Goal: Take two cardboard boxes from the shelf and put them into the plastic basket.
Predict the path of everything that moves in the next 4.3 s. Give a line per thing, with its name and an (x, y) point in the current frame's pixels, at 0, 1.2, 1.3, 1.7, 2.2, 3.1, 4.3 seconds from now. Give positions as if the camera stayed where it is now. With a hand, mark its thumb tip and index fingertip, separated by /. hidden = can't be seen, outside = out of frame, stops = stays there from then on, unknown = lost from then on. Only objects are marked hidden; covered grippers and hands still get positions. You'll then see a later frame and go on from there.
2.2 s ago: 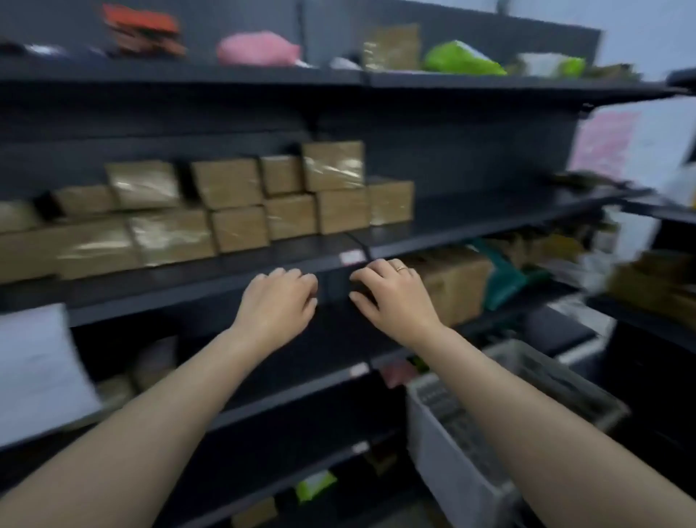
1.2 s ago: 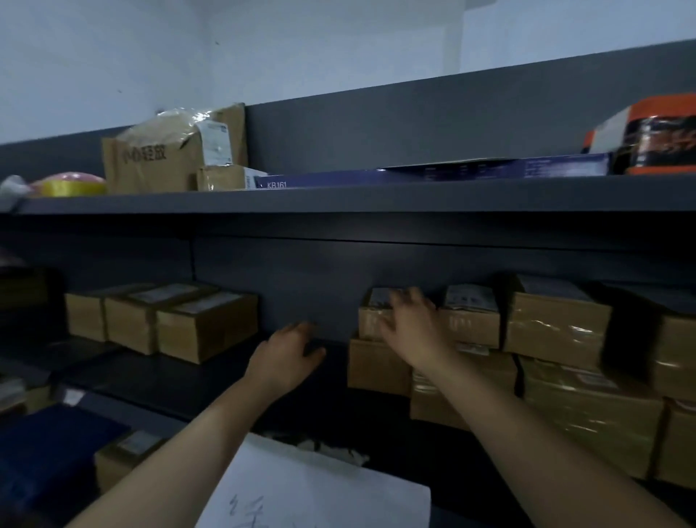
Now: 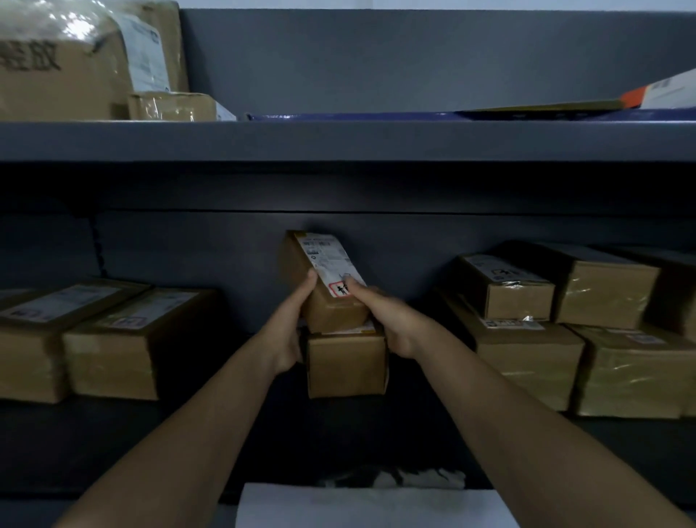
small cardboard box marked 1-7: (325, 281) (475, 327) (586, 365) outside outside outside outside
cardboard box with green-edged label: (347, 360) (665, 395) outside outside hidden outside outside
left hand: (318, 271)/(334, 293) (474, 344)/(504, 348) (603, 385)/(630, 399) outside unknown
right hand: (345, 277)/(341, 293) (690, 386)/(658, 356) outside unknown

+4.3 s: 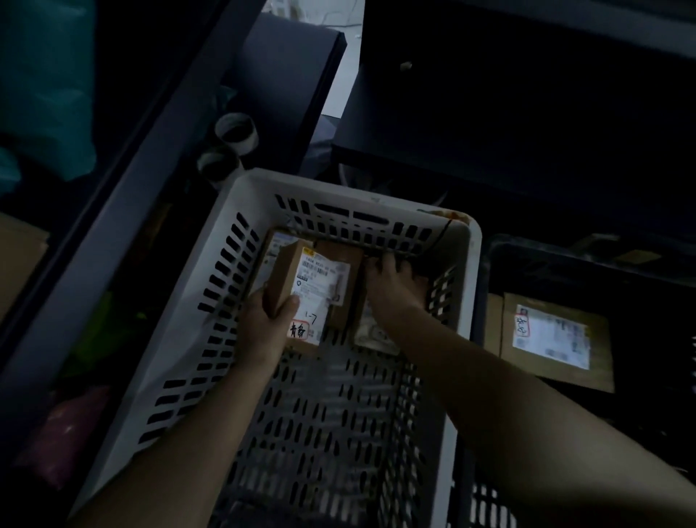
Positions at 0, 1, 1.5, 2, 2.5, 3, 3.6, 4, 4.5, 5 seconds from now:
small cardboard box marked 1-7: (304, 296) (316, 293) (314, 291) (337, 279) outside outside outside outside outside outside
cardboard box with green-edged label: (384, 316) (382, 313) (385, 301) (393, 311) (393, 311) hidden hidden hidden hidden hidden
small cardboard box with white label: outside outside outside outside outside outside outside outside (691, 359) outside
left hand: (299, 294)/(281, 287) (303, 295)/(294, 284) (299, 293)/(291, 282) (319, 279)/(318, 274) (615, 347)/(600, 325) outside outside outside outside outside
right hand: (377, 300)/(374, 258) (355, 273)/(378, 254) (378, 289)/(391, 268) (369, 254)/(369, 258) outside outside outside outside outside outside

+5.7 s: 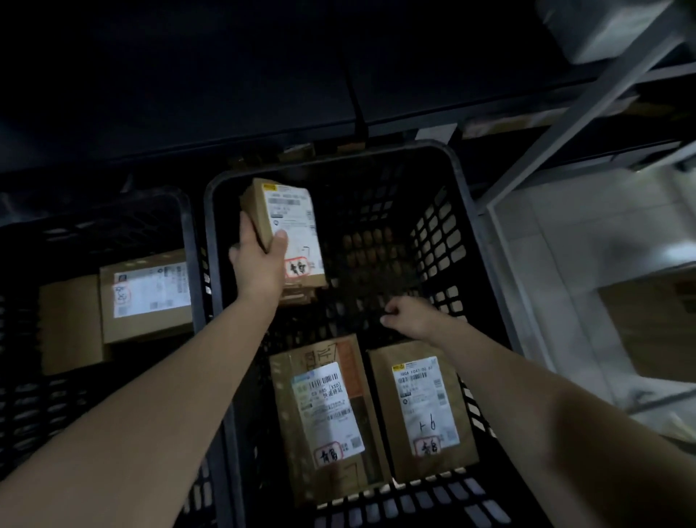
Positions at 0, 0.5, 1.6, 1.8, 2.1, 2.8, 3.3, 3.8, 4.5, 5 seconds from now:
small cardboard box marked 1-7: (286, 236) (265, 244) (268, 247) (268, 247) (268, 247) (268, 247) (268, 247) (268, 247) (268, 243) (269, 250)
cardboard box marked 1-6: (422, 407) (422, 407) (422, 413) (420, 402) (404, 318) (362, 255) (363, 258) (357, 244) (361, 250) (361, 250)
left hand: (276, 226)/(237, 207) (327, 282)/(321, 272) (356, 333)/(356, 333) (350, 333)/(360, 313) (329, 252)/(344, 215) (302, 259)/(306, 224) (314, 271)/(295, 214) (286, 238)/(259, 203) (270, 262)/(260, 222) (333, 330)/(342, 320)
right hand: (380, 317)/(387, 315) (383, 338)/(386, 315) (391, 378)/(383, 333) (391, 365)/(378, 313) (376, 269)/(387, 214) (388, 223)/(426, 212) (371, 315)/(375, 252) (354, 256)/(360, 224) (276, 255)/(283, 224) (357, 328)/(360, 326)

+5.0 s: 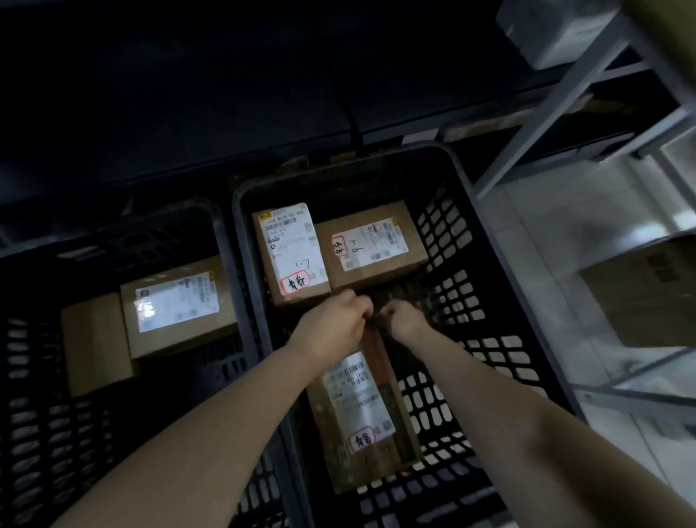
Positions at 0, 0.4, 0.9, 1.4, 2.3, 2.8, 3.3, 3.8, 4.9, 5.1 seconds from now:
flat cardboard box with orange patch: (359, 405) (365, 407) (374, 405) (349, 360) (345, 369) stops
left hand: (362, 316)/(367, 308) (349, 355)/(342, 335) (361, 345)/(356, 319) (361, 355)/(350, 305) (313, 310)/(304, 260) (240, 335)/(233, 295) unknown
right hand: (377, 318)/(378, 317) (363, 358)/(383, 346) (365, 358)/(386, 338) (353, 314)/(356, 308) (307, 269)/(314, 263) (313, 285)/(309, 255) unknown

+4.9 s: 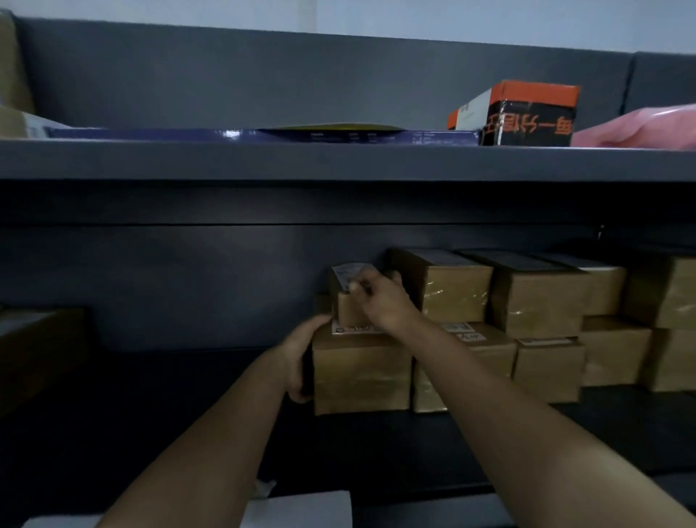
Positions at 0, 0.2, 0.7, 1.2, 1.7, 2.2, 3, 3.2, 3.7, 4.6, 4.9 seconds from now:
small cardboard box marked 7: (355, 294) (344, 295) (274, 310) (256, 307) (252, 301) outside outside outside outside outside hidden
large taped cardboard box: (362, 365) (362, 365) (313, 389) (300, 396) (361, 372) outside outside outside outside outside outside
left hand: (348, 318)/(349, 353) (343, 331)/(343, 358) (283, 328)/(297, 354) (274, 302)/(283, 316) (246, 308)/(282, 301) outside outside outside outside outside unknown
right hand: (348, 286)/(349, 285) (337, 282)/(371, 275) (303, 303)/(320, 310) (334, 294)/(341, 325) (402, 339)/(386, 344) outside outside outside outside outside unknown

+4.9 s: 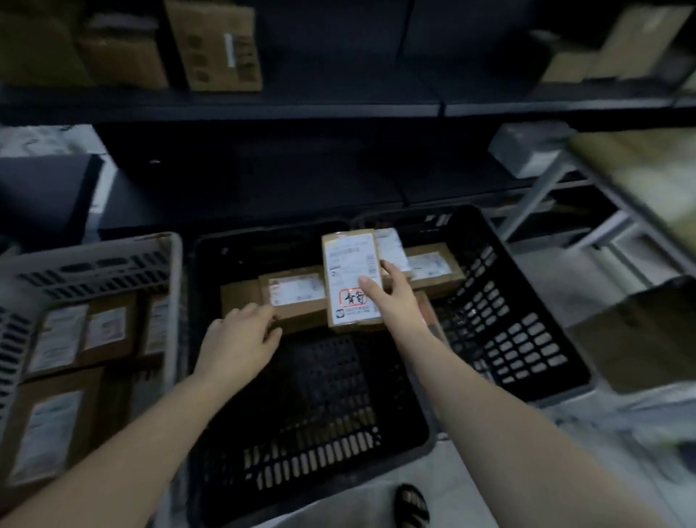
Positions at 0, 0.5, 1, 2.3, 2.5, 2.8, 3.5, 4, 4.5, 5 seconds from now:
small cardboard box marked 1-7: (391, 253) (391, 253) (391, 253) (391, 246) (414, 243) (482, 271) (466, 308) stops
small cardboard box marked 7: (355, 279) (471, 297) (442, 323) (450, 310) stops
left hand: (281, 320)/(280, 312) (435, 295)/(431, 286) (438, 324)/(434, 309) (397, 272)/(385, 248) (414, 276)/(411, 252) (452, 301)/(448, 279) (442, 319)/(441, 302) (442, 321)/(442, 306) (404, 287)/(399, 262) (393, 282)/(377, 265)
right hand: (359, 277)/(380, 261) (475, 293)/(483, 287) (449, 322)/(448, 316) (389, 261)/(398, 258) (418, 260)/(429, 250) (483, 289)/(498, 267) (462, 327)/(471, 299) (459, 327)/(470, 300) (420, 284)/(419, 282) (386, 274)/(388, 277)

